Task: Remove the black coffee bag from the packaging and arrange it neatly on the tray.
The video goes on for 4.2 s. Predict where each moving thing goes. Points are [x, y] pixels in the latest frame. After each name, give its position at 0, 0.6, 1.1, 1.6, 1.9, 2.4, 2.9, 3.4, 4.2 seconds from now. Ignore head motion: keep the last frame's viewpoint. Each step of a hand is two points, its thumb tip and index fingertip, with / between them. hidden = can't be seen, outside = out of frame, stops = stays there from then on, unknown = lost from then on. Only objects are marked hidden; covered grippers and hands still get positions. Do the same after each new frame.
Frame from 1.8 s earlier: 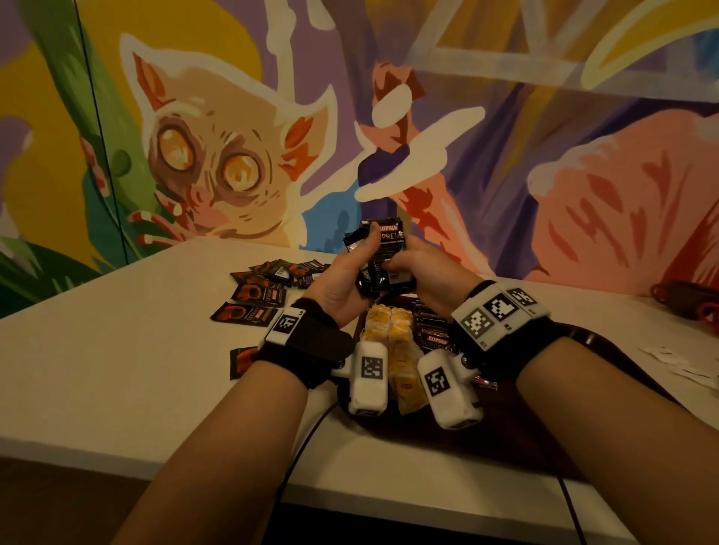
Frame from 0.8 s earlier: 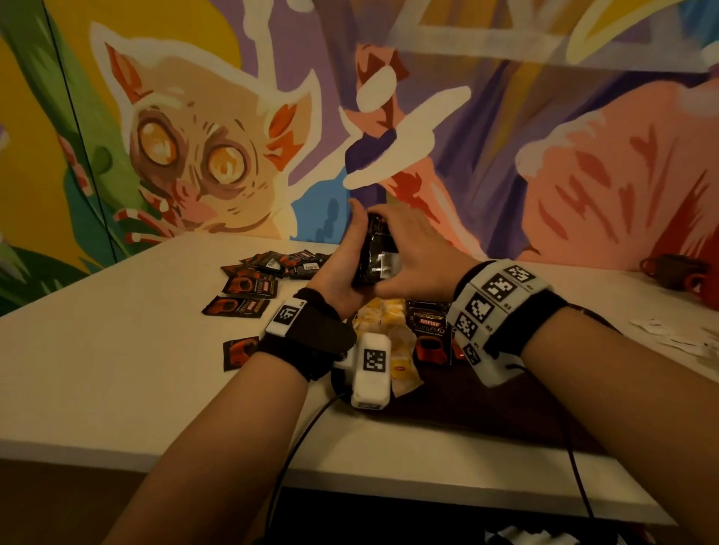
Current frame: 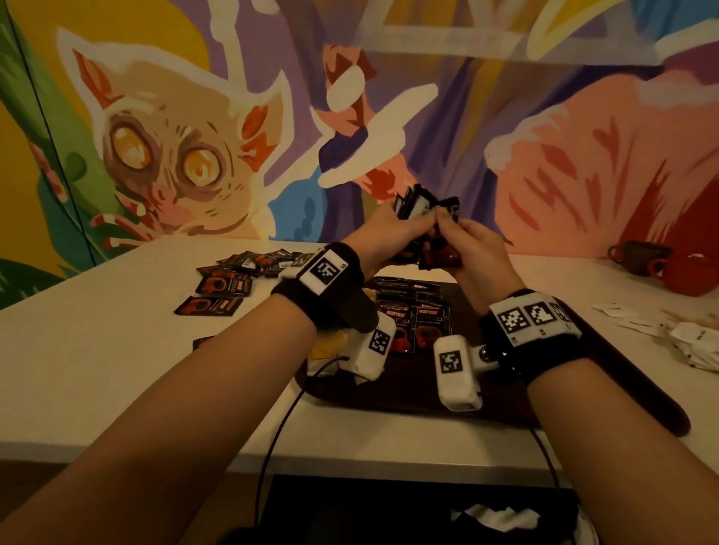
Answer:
stack of black coffee sachets: [416, 216] [369, 268] [360, 313] [357, 310] [373, 308] [373, 301] [385, 285] [403, 254] [399, 233]
black coffee sachet: [442, 238] [406, 323] [406, 330] [399, 332] stops
left hand: [440, 218]/[433, 216] [391, 271]/[388, 280] [374, 327]/[389, 332] [377, 323]/[385, 333] [391, 317]/[395, 322] [389, 310]/[390, 315] [403, 289]/[405, 295] [426, 257]/[434, 254] [419, 244]/[418, 241]
right hand: [439, 217]/[427, 222] [410, 324]/[404, 312] [411, 328]/[402, 319] [401, 324]/[404, 313] [409, 314]/[410, 311] [442, 314]/[444, 311] [452, 304]/[445, 306] [427, 232]/[425, 236] [438, 246]/[450, 220]

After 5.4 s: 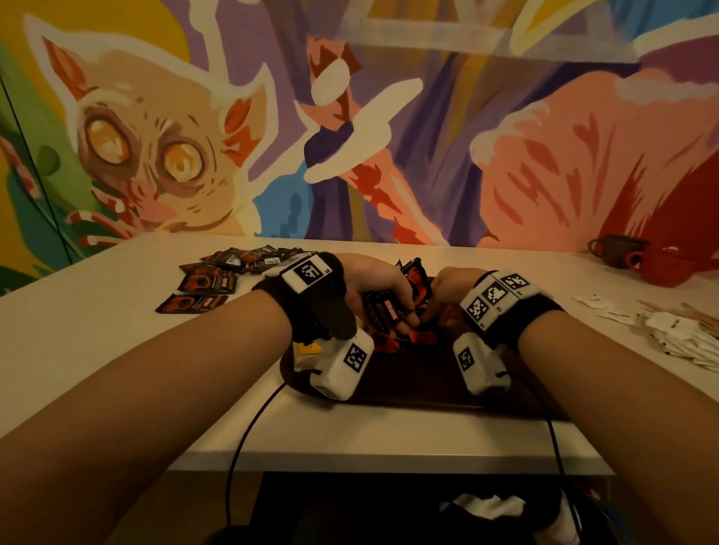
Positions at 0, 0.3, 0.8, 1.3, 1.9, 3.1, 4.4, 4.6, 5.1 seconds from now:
stack of black coffee sachets: [397, 299] [400, 300] [387, 260] [305, 266] [310, 266] [382, 254] [364, 268] [357, 274] [363, 288]
black coffee sachet: hidden hidden [395, 245] [404, 236] [434, 243] [414, 300] [413, 315] hidden hidden
black coffee sachet: hidden hidden hidden hidden hidden hidden [403, 278] [390, 302] [385, 301]
left hand: [406, 309]/[411, 319] [411, 305]/[415, 315] [408, 271]/[419, 263] [304, 294]/[298, 296] [309, 306]/[304, 301] [386, 215]/[408, 249] [392, 247]/[397, 260] [375, 255]/[383, 267] [381, 271]/[387, 285]
right hand: [424, 319]/[428, 314] [431, 296]/[430, 297] [406, 260]/[409, 241] [416, 247]/[417, 227] [425, 257]/[426, 234] [428, 307]/[427, 305] [414, 278]/[417, 275] [403, 297]/[407, 293] [399, 295]/[398, 286]

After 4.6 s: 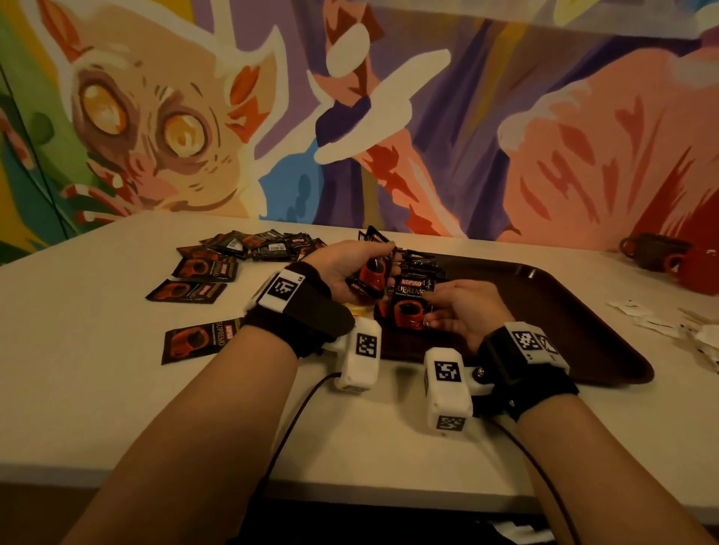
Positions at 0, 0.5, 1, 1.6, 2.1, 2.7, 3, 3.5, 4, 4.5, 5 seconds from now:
stack of black coffee sachets: [372, 267] [378, 283] [388, 264] [394, 266] [386, 276] [393, 294] [390, 290] [389, 284] hidden hidden hidden
black coffee sachet: [410, 302] [404, 301] [396, 316] stops
black coffee sachet: hidden hidden hidden [410, 265] [459, 279] [446, 309] [437, 303] [434, 315] stops
black coffee sachet: hidden hidden hidden hidden hidden hidden hidden hidden [405, 258] [407, 262] [402, 272]
left hand: [393, 246]/[401, 260] [398, 265]/[405, 281] [402, 255]/[419, 254] [417, 266]/[429, 256] [396, 252]/[416, 269] [411, 273]/[424, 289] [409, 270]/[424, 286] [403, 261]/[420, 277] [405, 218]/[441, 239] [402, 259]/[419, 251] [402, 266]/[412, 264]
right hand: [422, 296]/[426, 290] [417, 293]/[416, 282] [441, 257]/[431, 262] [430, 260]/[426, 258] [468, 288]/[465, 286] [460, 321]/[461, 318] [456, 311]/[451, 295] [455, 304]/[453, 297] [421, 272]/[433, 246] [436, 278]/[429, 258] [422, 271]/[421, 257]

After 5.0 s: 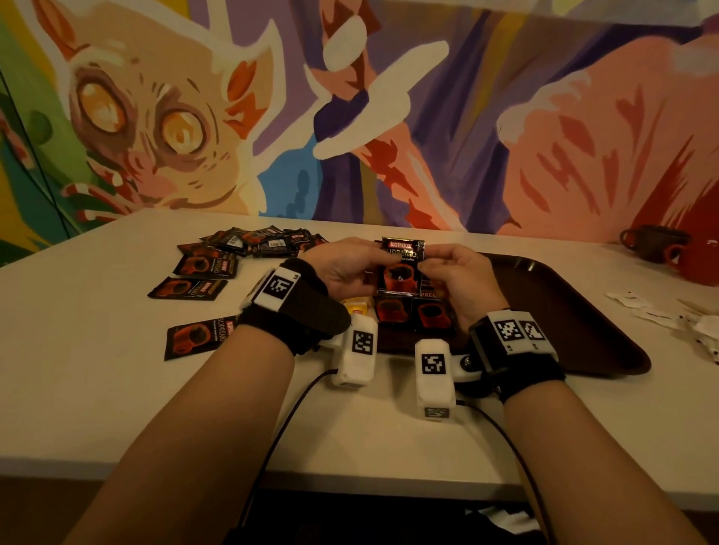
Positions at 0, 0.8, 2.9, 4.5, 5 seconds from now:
black coffee sachet: [400, 267] [394, 305] hidden hidden hidden
black coffee sachet: [201, 336] [201, 336] [248, 287] hidden hidden
bunch of black coffee sachets: hidden hidden [226, 306] hidden [263, 243]
left hand: [400, 261]/[411, 259] [391, 260]/[397, 280] [229, 305]/[229, 285] unknown
right hand: [420, 266]/[419, 252] [414, 303]/[415, 294] [249, 275]/[260, 269] unknown

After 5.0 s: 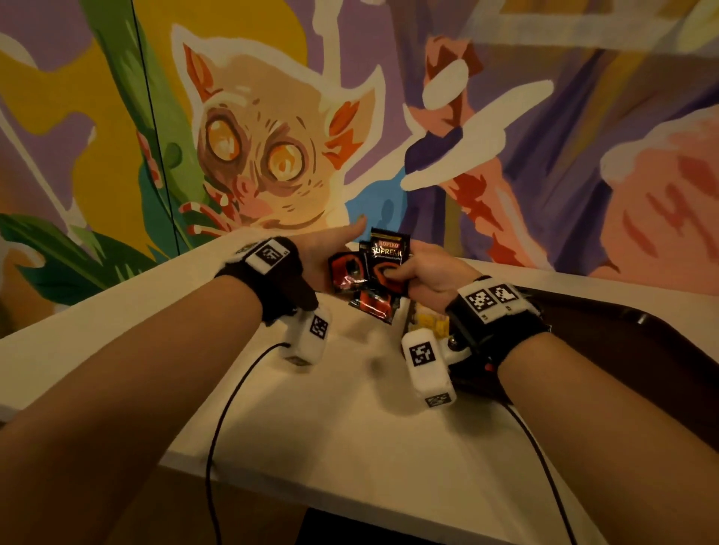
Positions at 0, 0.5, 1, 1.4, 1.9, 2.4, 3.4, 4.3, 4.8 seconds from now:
bunch of black coffee sachets: [371, 273] [474, 261] [494, 266] [489, 268] [485, 260] [474, 290] [500, 312] [465, 288] [471, 306]
black coffee sachet: hidden hidden hidden hidden hidden [566, 315] [544, 370] [560, 384] [560, 384]
left hand: [370, 219]/[379, 275] [478, 241]/[491, 248] [514, 262]/[523, 263] [504, 252]/[520, 251] [490, 264]/[501, 255] [489, 279]/[499, 289] [509, 314]/[518, 315] [478, 276]/[491, 287] [486, 305]/[495, 310]
right hand: [389, 284]/[373, 249] [479, 284]/[473, 242] [478, 320]/[502, 204] [475, 312]/[483, 222] [486, 256]/[516, 206] [568, 305]/[577, 306] [562, 358]/[564, 345] [521, 343]/[528, 339] [520, 341]/[520, 332]

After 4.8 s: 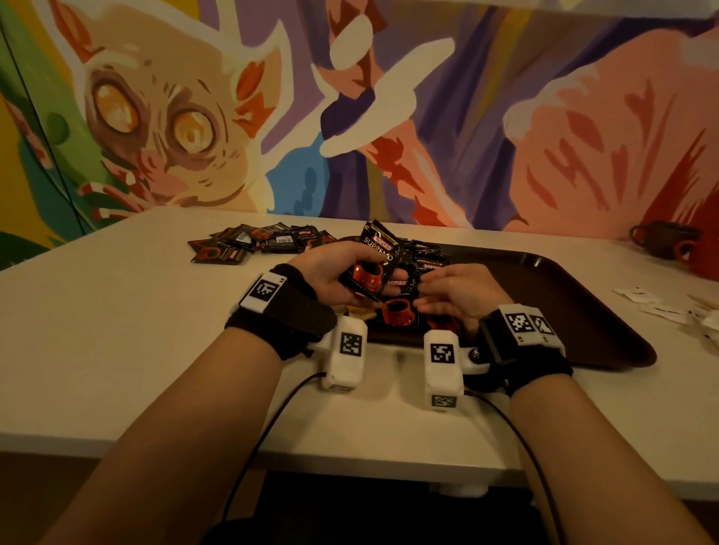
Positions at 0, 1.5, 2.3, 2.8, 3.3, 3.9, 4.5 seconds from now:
bunch of black coffee sachets: [371, 261] [361, 238] hidden hidden hidden hidden hidden
black coffee sachet: hidden [407, 270] [396, 315] stops
black coffee sachet: hidden hidden [370, 229] [409, 244] [475, 275] [445, 314] [437, 312]
left hand: [383, 258]/[395, 262] [369, 199]/[390, 224] [333, 193]/[391, 216] [420, 240]/[439, 236] [472, 263]/[444, 289] [405, 292]/[395, 257] [407, 313]/[386, 263]
right hand: [418, 289]/[418, 281] [423, 261]/[428, 260] [423, 254]/[419, 250] [427, 250]/[427, 248] [489, 281]/[488, 279] [454, 313]/[460, 315] [438, 314]/[447, 318]

